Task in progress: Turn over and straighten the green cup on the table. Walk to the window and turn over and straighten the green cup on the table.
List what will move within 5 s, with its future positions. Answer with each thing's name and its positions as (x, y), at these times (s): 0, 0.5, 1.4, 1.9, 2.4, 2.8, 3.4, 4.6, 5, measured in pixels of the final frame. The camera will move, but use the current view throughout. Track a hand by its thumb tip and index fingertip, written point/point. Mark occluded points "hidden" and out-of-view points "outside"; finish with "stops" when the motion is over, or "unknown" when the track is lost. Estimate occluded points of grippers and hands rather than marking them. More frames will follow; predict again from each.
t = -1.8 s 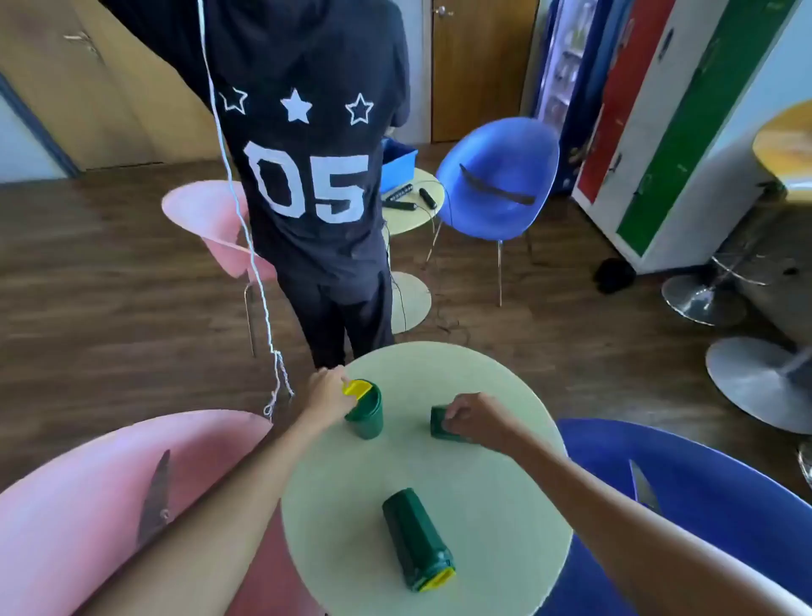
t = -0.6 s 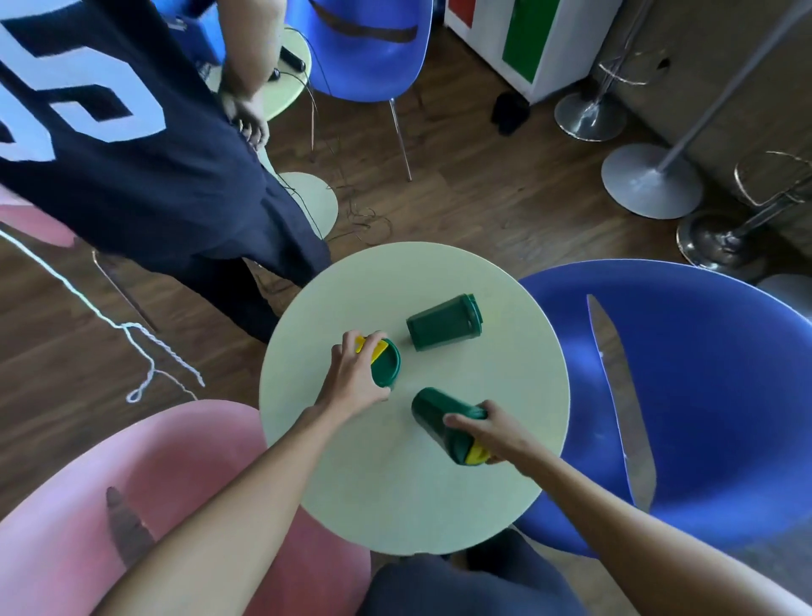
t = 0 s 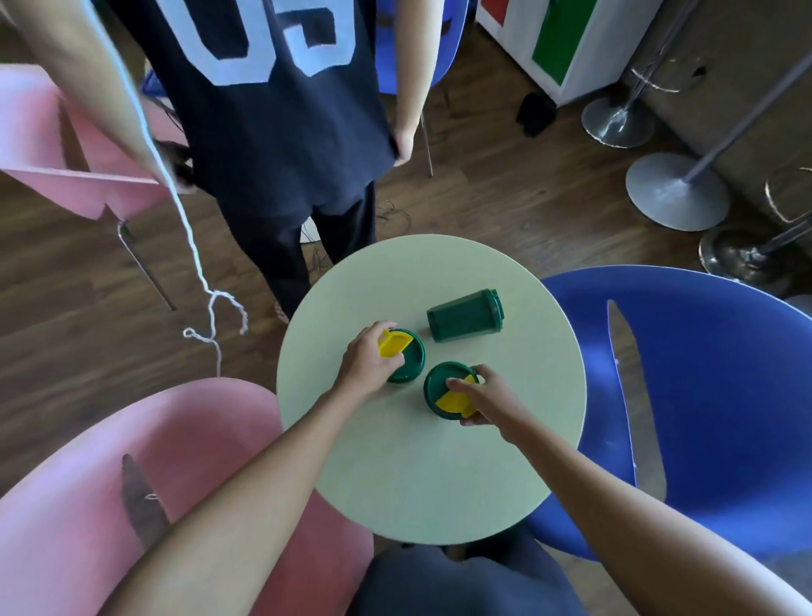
green cup with yellow lid flap: (402, 354) (405, 361) (405, 356) (403, 356) (402, 357) (402, 358) (399, 365) (503, 413) hidden
green cup with yellow lid flap: (466, 315) (466, 315) (462, 311) (435, 300) (427, 314) (440, 325) (438, 333) (545, 378) hidden
left hand: (400, 356)/(396, 327) (403, 366)/(404, 338) (408, 362)/(412, 335) (408, 361)/(410, 335) (406, 364)/(397, 341) (403, 365)/(399, 338) (399, 372)/(396, 343) outside outside
right hand: (447, 381)/(462, 375) (448, 382)/(461, 377) (469, 294)/(491, 304) (427, 318)/(452, 304) (423, 325)/(436, 285) (444, 332)/(429, 301) (442, 338)/(427, 307) outside outside

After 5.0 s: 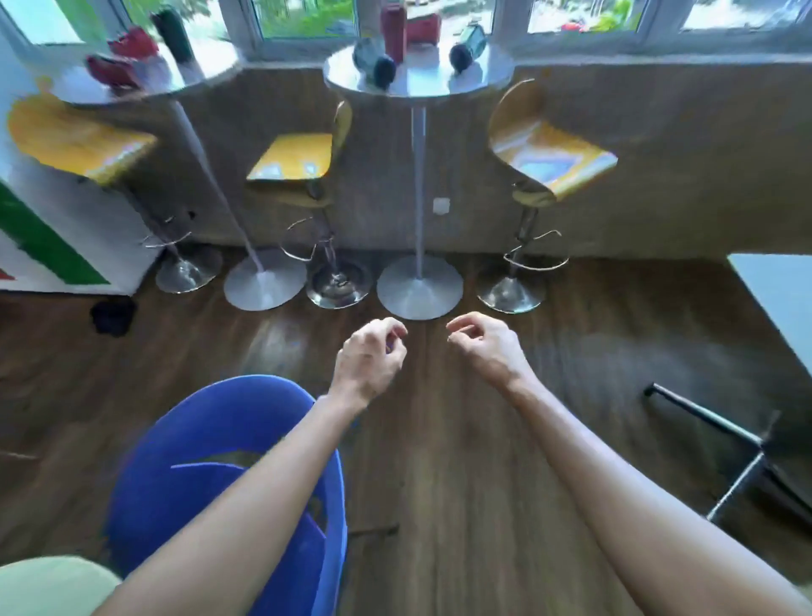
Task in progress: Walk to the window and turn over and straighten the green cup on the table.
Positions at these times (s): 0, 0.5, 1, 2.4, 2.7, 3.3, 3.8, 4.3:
dark green cup with yellow lid flap: (374, 64) (374, 64) (374, 64) (396, 44) stops
dark green cup with yellow lid flap: (467, 48) (467, 48) (467, 48) (434, 35) (430, 46) stops
left hand: (400, 343)/(406, 338) (406, 121)/(411, 119) (377, 33)/(370, 35) (402, 56)/(391, 37) (400, 58)/(391, 35) (397, 47)/(387, 30) (386, 42)/(382, 33) (392, 1)/outside
right hand: (454, 337)/(445, 332) (453, 116)/(447, 115) (453, 25)/(457, 27) (422, 32)/(443, 21) (419, 51)/(430, 39) (412, 44)/(426, 36) (427, 49)/(424, 29) (422, 16)/(421, 18)

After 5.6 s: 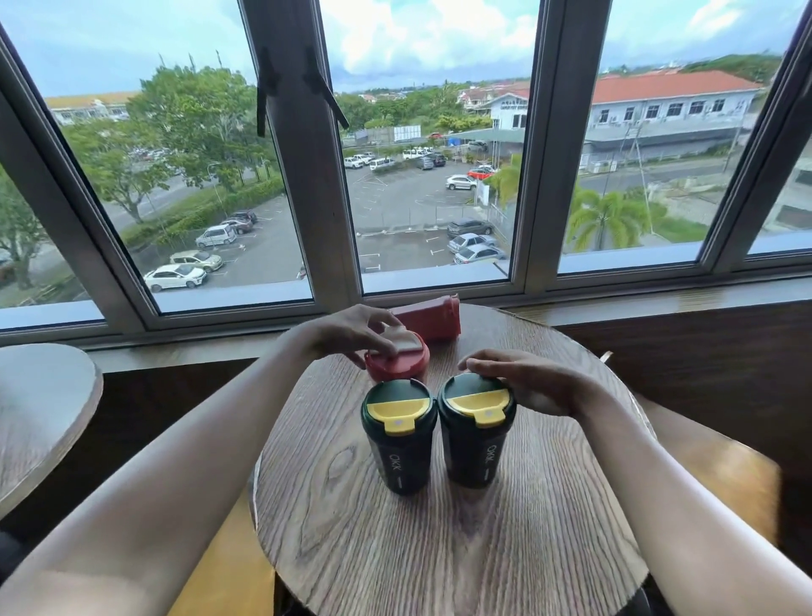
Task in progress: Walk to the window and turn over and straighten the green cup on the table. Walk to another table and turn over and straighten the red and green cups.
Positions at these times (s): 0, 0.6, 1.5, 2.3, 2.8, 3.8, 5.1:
red cup with white lid flap: (429, 319) (427, 320) (470, 345) (469, 345) (461, 349) (468, 352) hidden
left hand: (398, 353)/(404, 332) (392, 358)/(393, 339) (397, 354)/(401, 334) (397, 353)/(402, 332) (399, 352)/(406, 331) (338, 316)/(339, 316) outside
right hand: (465, 369)/(458, 374) (446, 331)/(446, 295) (438, 335)/(458, 303) (467, 340)/(466, 332) (457, 341)/(450, 320) (398, 293)/(396, 286) outside

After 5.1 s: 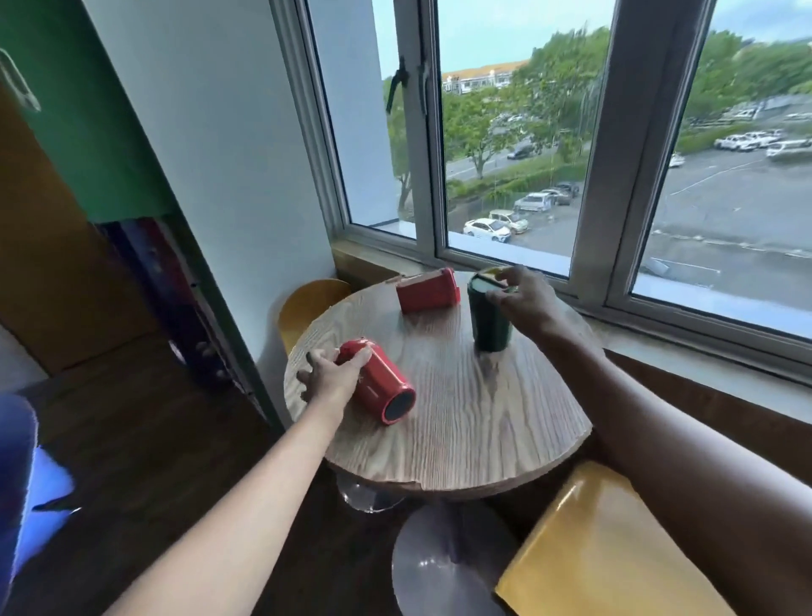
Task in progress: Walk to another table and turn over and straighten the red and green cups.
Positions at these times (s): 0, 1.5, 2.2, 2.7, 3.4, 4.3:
red cup with white lid flap: (377, 381) (407, 319) stops
red cup with white lid flap: (428, 291) (428, 291) (428, 291) (430, 290) (441, 290) (412, 307)
dark green cup with yellow lid flap: (490, 311) (478, 300) (441, 300) (441, 295) (443, 291) (437, 280)
left hand: (370, 350)/(331, 354) (418, 353)/(406, 309) (421, 361)/(411, 319) (395, 292)/(403, 280) (438, 293)/(430, 271) (384, 319)/(403, 290)
right hand: (489, 296)/(496, 281) (480, 280)/(490, 278) (446, 285)/(452, 284) (445, 287)/(449, 278) (444, 285)/(452, 281) (444, 281)/(465, 277)

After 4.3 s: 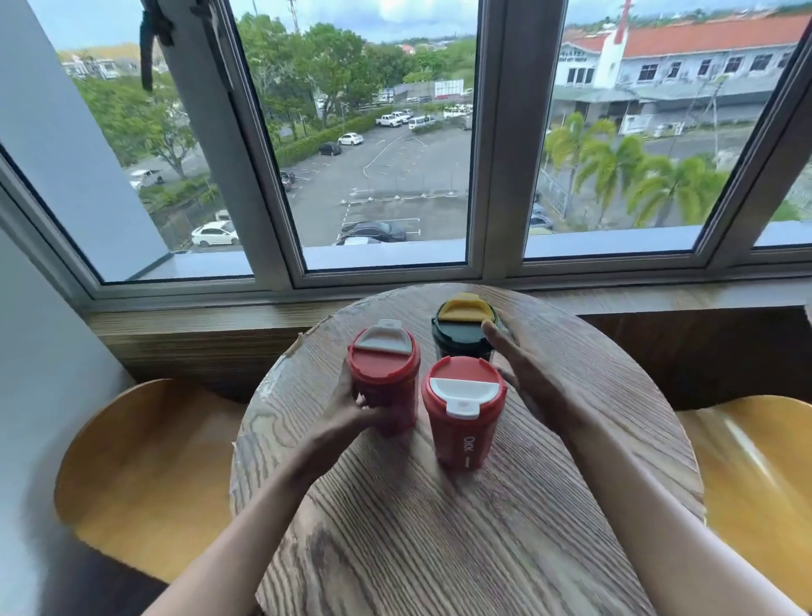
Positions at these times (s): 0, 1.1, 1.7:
red cup with white lid flap: (463, 410) (482, 409) (509, 398)
red cup with white lid flap: (384, 375) (400, 403) (429, 403)
left hand: (400, 419)/(381, 360) (428, 458)/(394, 398) (461, 449)/(420, 389)
right hand: (480, 326)/(478, 308) (467, 462)/(483, 396) (497, 454)/(504, 385)

